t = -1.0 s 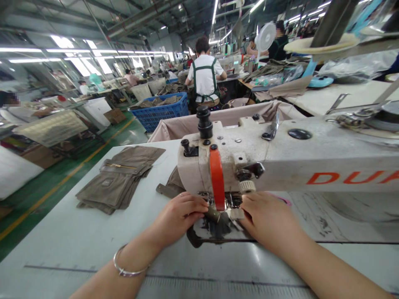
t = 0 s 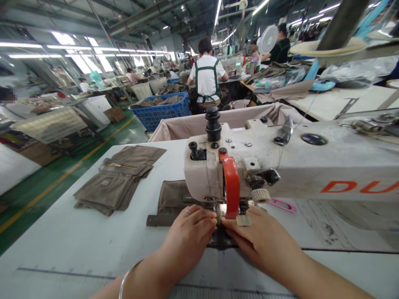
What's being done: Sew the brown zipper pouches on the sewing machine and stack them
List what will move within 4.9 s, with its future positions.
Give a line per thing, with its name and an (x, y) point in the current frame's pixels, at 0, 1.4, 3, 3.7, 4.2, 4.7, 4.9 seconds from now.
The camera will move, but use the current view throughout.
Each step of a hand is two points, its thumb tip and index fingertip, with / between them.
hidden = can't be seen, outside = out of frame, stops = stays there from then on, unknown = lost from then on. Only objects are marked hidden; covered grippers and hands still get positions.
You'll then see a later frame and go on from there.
brown zipper pouch: (186, 203) (186, 195) hidden hidden hidden hidden hidden
left hand: (217, 224)/(220, 224) (215, 209)/(218, 212) unknown
right hand: (232, 228)/(227, 232) (231, 217)/(223, 216) outside (388, 127)/(382, 109) unknown

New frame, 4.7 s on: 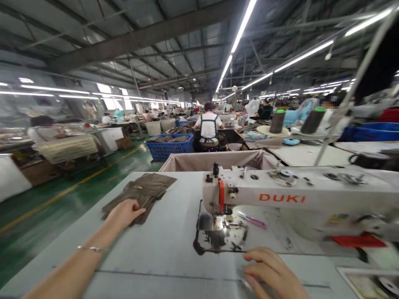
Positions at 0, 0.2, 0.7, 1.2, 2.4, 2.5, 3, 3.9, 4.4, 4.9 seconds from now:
brown zipper pouch: (128, 200) (130, 202) (173, 265) (189, 285) (200, 291) (200, 290) (180, 266) (189, 234) stops
left hand: (144, 209)/(137, 213) (138, 207)/(134, 211) (181, 250)/(182, 230) (190, 260)/(192, 254) (196, 262)/(194, 254) (195, 261)/(193, 253) (200, 238)/(202, 235) (209, 234)/(217, 228) stops

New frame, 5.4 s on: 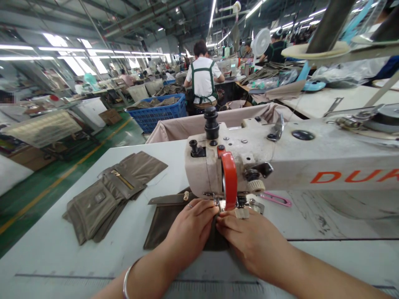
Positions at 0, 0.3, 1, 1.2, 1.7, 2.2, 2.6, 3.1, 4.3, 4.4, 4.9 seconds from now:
brown zipper pouch: (183, 223) (182, 222) (186, 222) (185, 223) (184, 208) (188, 205) (186, 198) (186, 187) (186, 253) (185, 250) (198, 243)
left hand: (211, 220)/(223, 212) (213, 224)/(222, 213) (206, 233)/(220, 218) (211, 234)/(226, 222) (217, 230)/(225, 221) (214, 232)/(223, 231) (215, 226)/(222, 226) (212, 206)/(217, 206) (207, 225)/(213, 209) (190, 213)/(189, 198) (184, 224)/(194, 224)
right hand: (229, 237)/(217, 232) (228, 238)/(217, 237) (236, 239)/(230, 238) (230, 259)/(223, 261) (228, 250)/(218, 248) (237, 233)/(227, 236) (235, 232)/(220, 225) (234, 225)/(221, 217) (234, 228)/(222, 225) (231, 228)/(220, 223) (225, 227)/(217, 218)

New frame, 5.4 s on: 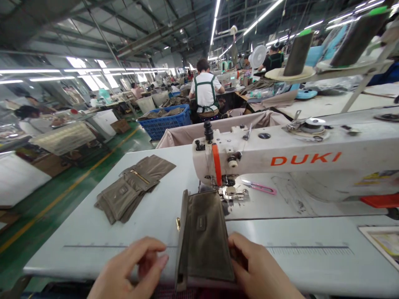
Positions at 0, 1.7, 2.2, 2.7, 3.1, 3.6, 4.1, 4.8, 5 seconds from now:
brown zipper pouch: (203, 237) (203, 236) (203, 228) (201, 207) (202, 197) (198, 186) (195, 180) (193, 178) (188, 192)
right hand: (228, 258)/(227, 259) (245, 286)/(231, 285) unknown

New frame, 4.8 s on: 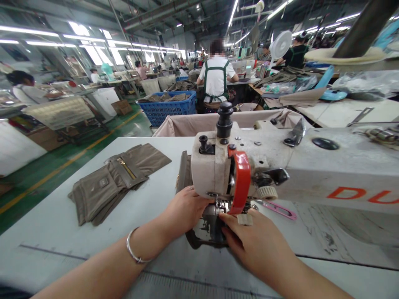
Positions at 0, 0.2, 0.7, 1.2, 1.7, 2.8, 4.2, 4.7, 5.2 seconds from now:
brown zipper pouch: (190, 179) (180, 197) (180, 237) (179, 237) (180, 237) (182, 224) (184, 222) (184, 221) (185, 211)
left hand: (207, 203)/(211, 203) (204, 230)/(201, 221) (209, 271)/(216, 251) (203, 261)/(211, 250) (201, 258)/(211, 248) (210, 259)/(221, 233) (215, 255)/(220, 228) (213, 252)/(224, 237) (212, 235)/(223, 226)
right hand: (228, 226)/(219, 218) (228, 229)/(220, 220) (230, 236)/(221, 233) (233, 243)/(221, 237) (230, 247)/(220, 243) (235, 253)/(219, 245) (237, 242)/(220, 236) (238, 242)/(225, 239) (237, 241)/(219, 228)

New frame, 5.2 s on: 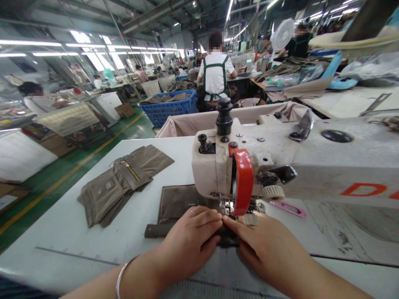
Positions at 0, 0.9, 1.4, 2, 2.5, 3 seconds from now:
brown zipper pouch: (190, 211) (193, 194) (190, 199) (191, 193) stops
left hand: (218, 235)/(228, 225) (215, 220)/(221, 216) (222, 219)/(226, 220) (221, 209)/(224, 211) stops
right hand: (244, 240)/(225, 228) (244, 219)/(253, 227) (234, 224)/(225, 221) (233, 215)/(227, 215) stops

